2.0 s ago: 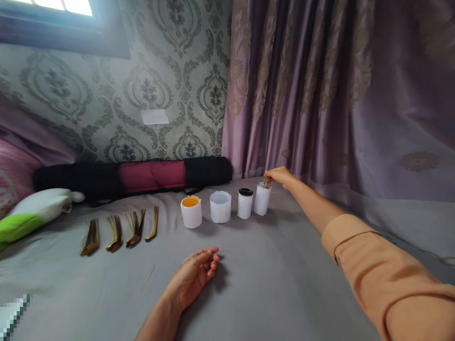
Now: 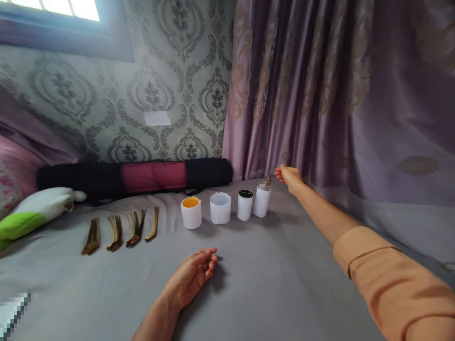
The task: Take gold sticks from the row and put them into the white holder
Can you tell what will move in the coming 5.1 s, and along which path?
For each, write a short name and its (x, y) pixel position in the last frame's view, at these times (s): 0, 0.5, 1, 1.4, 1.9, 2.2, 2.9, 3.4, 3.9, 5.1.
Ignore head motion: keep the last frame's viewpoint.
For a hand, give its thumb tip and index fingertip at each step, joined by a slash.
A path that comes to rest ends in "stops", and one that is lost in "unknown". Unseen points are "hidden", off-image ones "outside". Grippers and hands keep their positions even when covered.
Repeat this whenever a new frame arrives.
left hand: (212, 252)/(216, 249) (212, 253)/(215, 249) (211, 253)/(215, 249) (210, 252)/(213, 249) (210, 251)/(212, 249) (210, 250)/(213, 248) (196, 243)/(194, 244) (168, 238)/(168, 239) (150, 237)/(154, 236) (152, 233)/(154, 230)
right hand: (281, 165)/(275, 170) (289, 168)/(284, 170) (279, 188)/(276, 189) (244, 212)/(241, 217) (228, 222)/(227, 230) stops

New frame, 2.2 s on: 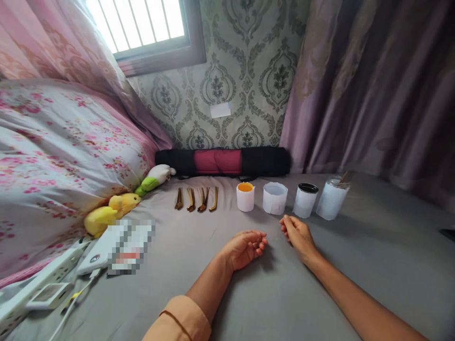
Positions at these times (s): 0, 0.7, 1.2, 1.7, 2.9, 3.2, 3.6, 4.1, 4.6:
left hand: (263, 236)/(266, 235) (250, 225)/(248, 226) (226, 215)/(226, 215) (213, 210)/(216, 210) stops

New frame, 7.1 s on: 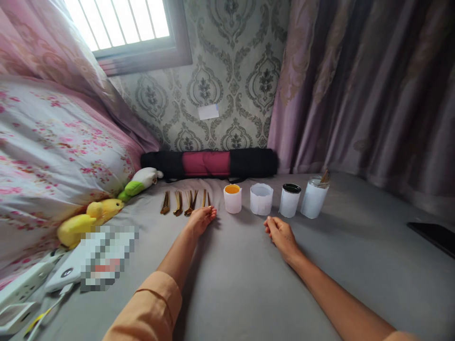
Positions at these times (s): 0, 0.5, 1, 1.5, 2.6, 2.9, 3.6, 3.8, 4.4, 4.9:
thin gold stick: (209, 201) (214, 205) (217, 209) (219, 208) (231, 200) (242, 200) (260, 218) (265, 217) (266, 220) (266, 221)
left hand: (212, 209)/(213, 207) (221, 214)/(222, 211) (228, 219)/(229, 216) (233, 222)/(233, 219) (237, 229)/(241, 224) (237, 231)/(244, 226) (240, 240)/(249, 231) (242, 241)/(250, 234) (244, 240)/(250, 236) (243, 236)/(249, 235)
right hand: (268, 218)/(264, 226) (268, 218)/(264, 226) (268, 218)/(264, 226) (268, 218)/(264, 227) (267, 220)/(262, 225) (265, 220)/(260, 224) (263, 226)/(257, 222) stops

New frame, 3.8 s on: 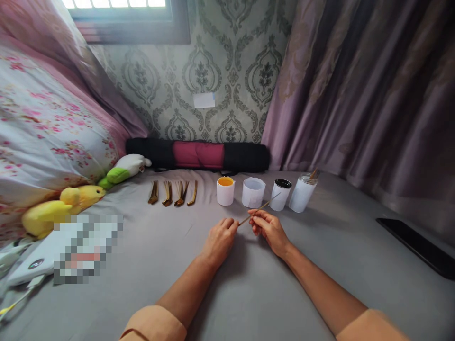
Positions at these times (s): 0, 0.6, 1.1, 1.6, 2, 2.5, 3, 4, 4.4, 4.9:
thin gold stick: (257, 209) (259, 212) (259, 213) (260, 212) (260, 214) (261, 214) (260, 217) (258, 223) (260, 223) (262, 222)
left hand: (234, 231)/(242, 225) (236, 231)/(242, 227) (235, 227)/(241, 226) (237, 225)/(239, 222) (239, 226)/(244, 228) (241, 234)/(246, 231) (242, 235)/(246, 234) stops
right hand: (255, 217)/(249, 213) (255, 216)/(250, 215) (255, 216)/(251, 215) (258, 214)/(254, 214) (258, 215)/(254, 215) (258, 218)/(254, 217) (259, 219)/(255, 219) (278, 208)/(269, 210) (287, 203)/(280, 207) (289, 204)/(284, 208)

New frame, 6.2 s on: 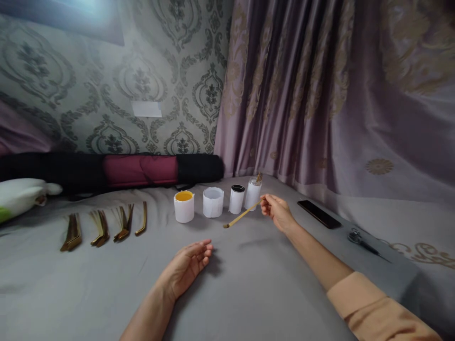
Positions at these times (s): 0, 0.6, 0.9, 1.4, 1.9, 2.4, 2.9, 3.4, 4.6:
thin gold stick: (242, 215) (264, 196) (269, 189) (277, 172) (273, 164) (271, 165) (269, 166) (266, 171) (260, 177)
right hand: (265, 195)/(263, 198) (289, 177)/(286, 181) (295, 171)/(292, 174) (302, 155)/(297, 159) (295, 146)/(289, 151) (289, 148)/(284, 152) (283, 147)/(280, 152) (273, 154)/(272, 159) (263, 171)/(261, 173)

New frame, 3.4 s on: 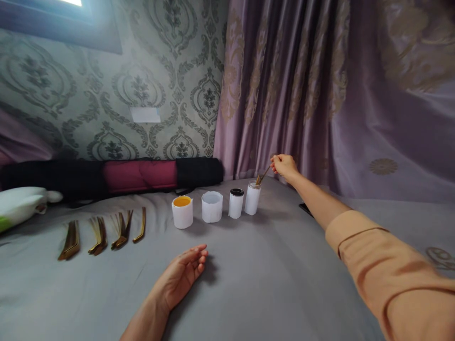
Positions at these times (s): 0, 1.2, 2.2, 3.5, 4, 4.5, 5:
right hand: (272, 156)/(270, 161) (262, 174)/(260, 176) (263, 176)/(262, 178) (262, 195)/(260, 197) (226, 218)/(223, 223) (217, 224)/(216, 230) (217, 225)/(216, 232)

